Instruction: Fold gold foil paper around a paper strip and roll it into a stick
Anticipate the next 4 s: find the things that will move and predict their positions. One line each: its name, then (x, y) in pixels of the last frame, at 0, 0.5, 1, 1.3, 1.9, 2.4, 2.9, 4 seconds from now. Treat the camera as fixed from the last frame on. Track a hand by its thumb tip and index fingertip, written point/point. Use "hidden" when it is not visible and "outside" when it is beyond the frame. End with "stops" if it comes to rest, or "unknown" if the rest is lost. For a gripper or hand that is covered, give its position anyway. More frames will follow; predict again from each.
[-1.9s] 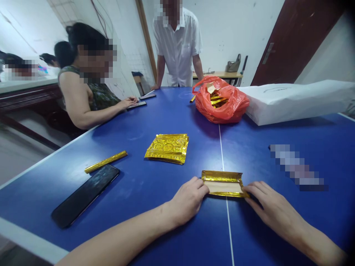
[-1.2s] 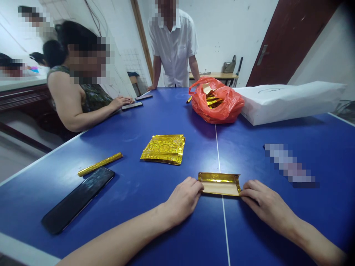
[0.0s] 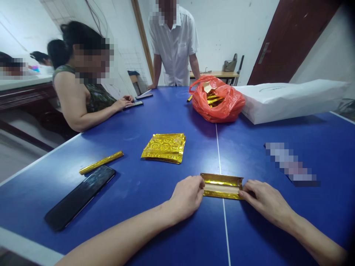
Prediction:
left hand: (200, 190)/(203, 189) (201, 190)/(204, 191) (206, 197)/(204, 200) (202, 207)/(206, 201) (202, 210)/(208, 198) (203, 209)/(208, 198) (204, 204)/(208, 199) (203, 188)/(206, 189)
right hand: (241, 190)/(246, 198) (241, 190)/(246, 198) (248, 195)/(243, 202) (252, 197)/(245, 203) (239, 206)/(233, 197) (228, 232)/(223, 199) (243, 206)/(233, 195) (241, 193)/(238, 198)

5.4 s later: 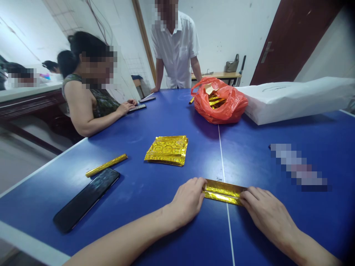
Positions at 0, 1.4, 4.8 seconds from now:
left hand: (201, 193)/(206, 189) (202, 202)/(204, 203) (227, 224)/(221, 188)
right hand: (245, 197)/(244, 203) (259, 207)/(248, 209) unknown

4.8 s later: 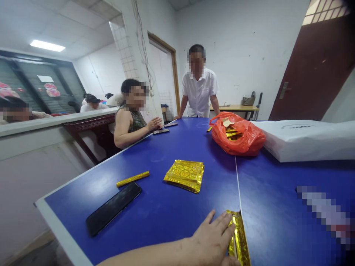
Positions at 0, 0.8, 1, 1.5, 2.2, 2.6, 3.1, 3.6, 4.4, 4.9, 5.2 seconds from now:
gold foil paper sheet: (237, 238) (241, 245) (242, 248) (240, 241) (242, 241) (243, 243) (244, 243) (245, 241) (243, 238) stops
left hand: outside/(238, 225) (241, 258)/(244, 230) (240, 254)/(249, 233) (233, 239)/(239, 235) (238, 254)/(243, 244) (235, 253)/(240, 241) (233, 254)/(238, 239) (239, 257)/(243, 239) (227, 246)/(233, 233) (225, 220)/(223, 226) (222, 220)/(223, 225)

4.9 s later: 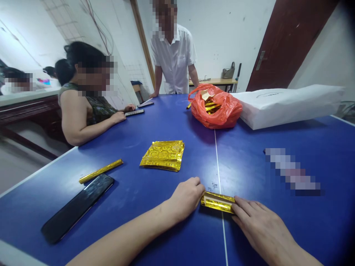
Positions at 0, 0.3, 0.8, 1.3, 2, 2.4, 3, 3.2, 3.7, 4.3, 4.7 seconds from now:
gold foil paper sheet: (218, 202) (218, 202) (220, 203) (222, 205) (225, 204) stops
left hand: (204, 191)/(201, 196) (201, 191)/(202, 195) (209, 217)/(208, 209) (204, 212)/(205, 211) (204, 206)/(203, 208) (205, 205)/(202, 207) (204, 202)/(201, 205) (206, 206)/(202, 206) (203, 202)/(200, 204) (201, 208)/(200, 210) (198, 204)/(200, 208)
right hand: (240, 212)/(232, 208) (243, 211)/(232, 207) (243, 213)/(232, 208) (249, 214)/(237, 215) (250, 215)/(248, 218) (250, 213)/(248, 219) (248, 211)/(249, 217) (248, 211)/(249, 216) (248, 212)/(252, 219) (248, 215)/(247, 217) (249, 214)/(246, 216)

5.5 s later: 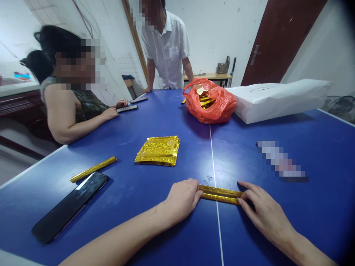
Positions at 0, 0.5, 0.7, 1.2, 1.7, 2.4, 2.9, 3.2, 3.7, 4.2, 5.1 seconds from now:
gold foil paper sheet: (220, 195) (219, 194) (220, 196) (220, 196) (219, 194) (218, 199) (223, 205) (221, 204) (222, 229) (221, 238) (208, 232)
left hand: (200, 191)/(196, 193) (199, 192)/(198, 187) (200, 189)/(208, 180) (200, 193)/(207, 188) (204, 199)/(194, 192) (199, 196)/(199, 193) (202, 193)/(204, 188) (209, 187)/(207, 186) (217, 199)/(211, 200) (223, 217)/(220, 215) (220, 200)/(216, 203)
right hand: (242, 199)/(243, 203) (240, 197)/(238, 188) (241, 198)/(230, 187) (241, 199)/(229, 185) (237, 202)/(233, 189) (235, 205)/(232, 205) (239, 206)/(228, 198) (240, 213)/(229, 199) (236, 221)/(226, 195) (228, 211)/(221, 212) (220, 207)/(224, 212)

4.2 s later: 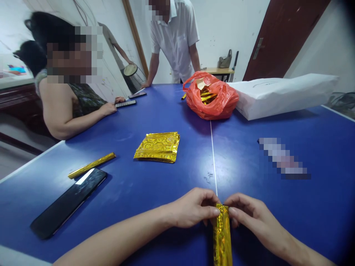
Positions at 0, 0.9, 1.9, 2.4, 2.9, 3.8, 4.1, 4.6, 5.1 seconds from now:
gold foil paper sheet: (222, 236) (208, 230) (216, 237) (220, 227) (219, 228) (228, 225) (223, 237) (213, 227) (219, 169)
left hand: (224, 215)/(221, 213) (222, 198)/(217, 201) (223, 209)/(217, 211) (221, 194)/(214, 198) (221, 197)/(219, 201) (216, 188)/(209, 195) (225, 208)/(216, 210) (218, 190)/(218, 188) (193, 160)/(192, 164)
right hand: (229, 209)/(222, 210) (222, 206)/(225, 210) (220, 203)/(222, 206) (218, 200)/(215, 199) (219, 206)/(214, 211) (218, 201)/(210, 196) (219, 204)/(221, 209) (224, 190)/(225, 199) (236, 180)/(236, 181)

